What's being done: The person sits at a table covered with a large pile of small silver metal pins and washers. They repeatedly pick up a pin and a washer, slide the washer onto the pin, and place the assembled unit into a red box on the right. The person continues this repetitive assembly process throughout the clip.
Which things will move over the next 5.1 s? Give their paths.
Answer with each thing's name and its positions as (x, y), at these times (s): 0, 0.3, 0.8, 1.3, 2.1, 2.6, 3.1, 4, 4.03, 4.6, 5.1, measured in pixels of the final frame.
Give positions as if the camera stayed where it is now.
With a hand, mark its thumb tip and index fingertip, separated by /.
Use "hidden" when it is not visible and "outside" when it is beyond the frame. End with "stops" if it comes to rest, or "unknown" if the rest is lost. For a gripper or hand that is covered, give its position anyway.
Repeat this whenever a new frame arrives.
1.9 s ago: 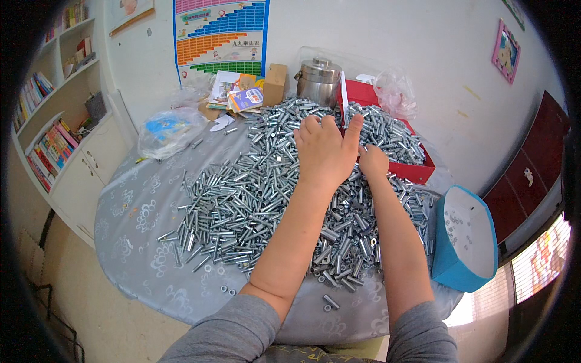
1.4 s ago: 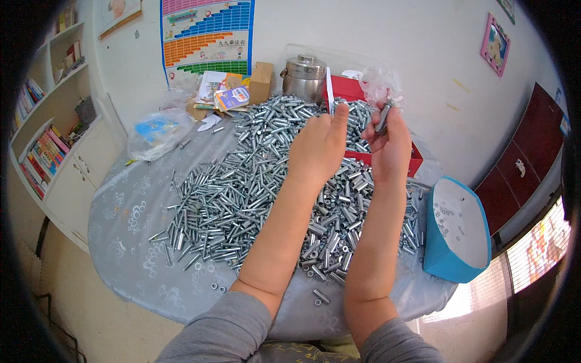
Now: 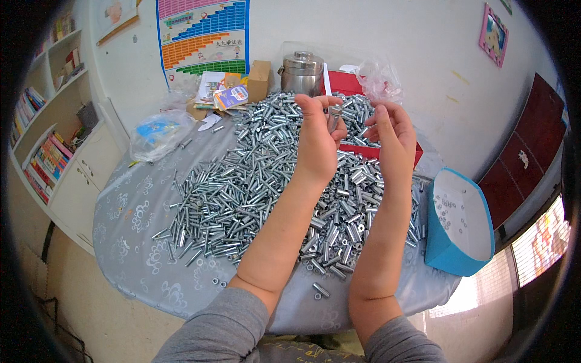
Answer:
left hand: (289, 93)/(342, 103) (339, 115)/(340, 92) (352, 112)/(338, 97) (361, 113)/(343, 104) (358, 112)/(345, 112) (353, 109)/(348, 115) (353, 108)/(351, 119) (353, 108)/(341, 127) stops
right hand: (377, 107)/(372, 103) (349, 119)/(346, 114) (359, 124)/(349, 122) (363, 123)/(355, 128) (361, 129)/(355, 117) (355, 127)/(349, 128) (354, 131)/(350, 134) (354, 129)/(351, 131) (356, 129)/(354, 130) (345, 131)/(339, 135) (345, 130)/(343, 139)

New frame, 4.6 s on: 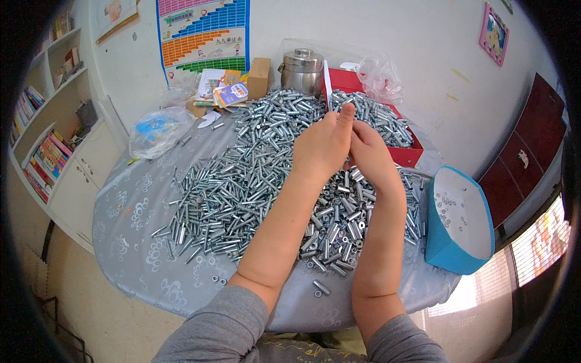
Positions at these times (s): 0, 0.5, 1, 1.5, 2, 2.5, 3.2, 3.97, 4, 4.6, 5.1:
silver metal sleeve pin: hidden hidden hidden hidden hidden hidden (356, 106) (363, 121) (363, 121) (369, 136) hidden
left hand: (350, 105)/(337, 126) (354, 105)/(337, 122) (345, 103)/(326, 121) (335, 102)/(289, 92) (333, 105)/(294, 94) (336, 103)/(304, 96) (323, 90)/(312, 85) (318, 89)/(326, 97) (322, 88)/(331, 94) (363, 96)/(360, 126) (370, 105)/(353, 111)
right hand: (345, 127)/(339, 132) (346, 127)/(343, 136) (362, 127)/(364, 128) (389, 122)/(434, 109) (354, 134)/(364, 119) (344, 140)/(344, 134) (346, 100)/(341, 100) (349, 64)/(361, 71) (358, 57)/(368, 68) (371, 112)/(366, 125) (365, 116)/(360, 144)

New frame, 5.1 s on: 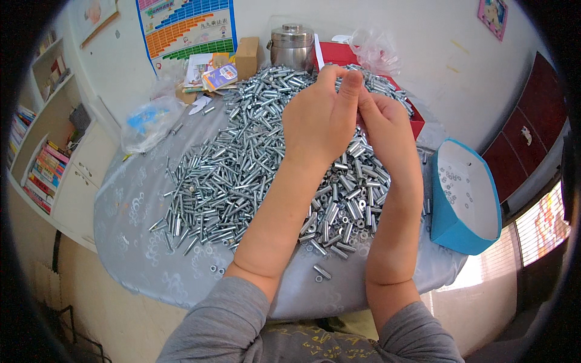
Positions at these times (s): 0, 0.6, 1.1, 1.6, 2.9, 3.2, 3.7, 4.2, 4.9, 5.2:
left hand: (360, 72)/(344, 81) (364, 79)/(339, 79) (350, 72)/(346, 93) (356, 78)/(347, 100) (358, 80)/(345, 96) (354, 78)/(346, 103) (357, 80)/(345, 102) (353, 79)/(344, 104) stops
right hand: (357, 86)/(355, 117) (352, 100)/(346, 95) (356, 96)/(346, 94) (353, 108)/(348, 96) (359, 105)/(349, 98) (357, 107)/(346, 103) (358, 107)/(347, 101) (360, 111)/(348, 103) (357, 103)/(346, 103) (356, 103)/(348, 105)

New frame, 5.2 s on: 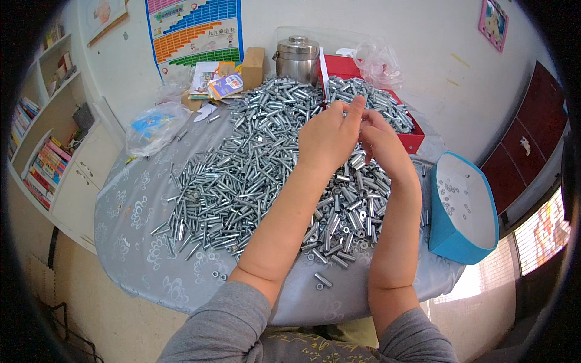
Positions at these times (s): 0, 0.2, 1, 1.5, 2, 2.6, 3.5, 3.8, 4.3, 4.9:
silver metal sleeve pin: hidden (361, 138) (363, 126) (364, 119) hidden hidden hidden hidden hidden hidden
left hand: (358, 97)/(346, 120) (357, 95)/(345, 120) (347, 91)/(335, 111) (355, 96)/(343, 122) (356, 97)/(343, 122) (355, 109)/(336, 137) (332, 108)/(304, 115) (329, 98)/(309, 106) (335, 96)/(318, 104) (308, 87)/(342, 89)
right hand: (360, 118)/(352, 119) (357, 123)/(349, 121) (366, 115)/(360, 123) (363, 118)/(363, 120) (347, 133)/(342, 129) (348, 141)/(347, 140) (354, 125)/(355, 108) (344, 124)/(336, 115) (357, 116)/(355, 107) (341, 99)/(338, 91)

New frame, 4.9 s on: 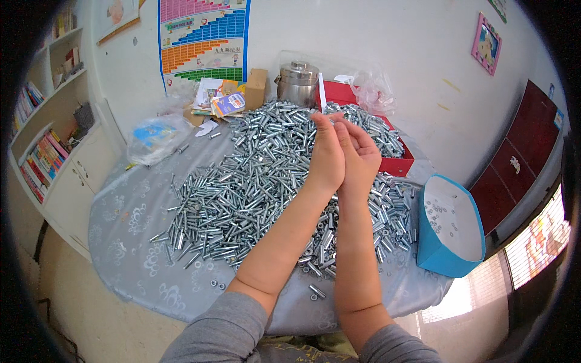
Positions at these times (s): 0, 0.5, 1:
left hand: (310, 114)/(338, 116) (305, 117)/(330, 128) (356, 132)/(340, 140)
right hand: (337, 125)/(335, 119) (332, 129)/(330, 128) (370, 119)/(361, 113)

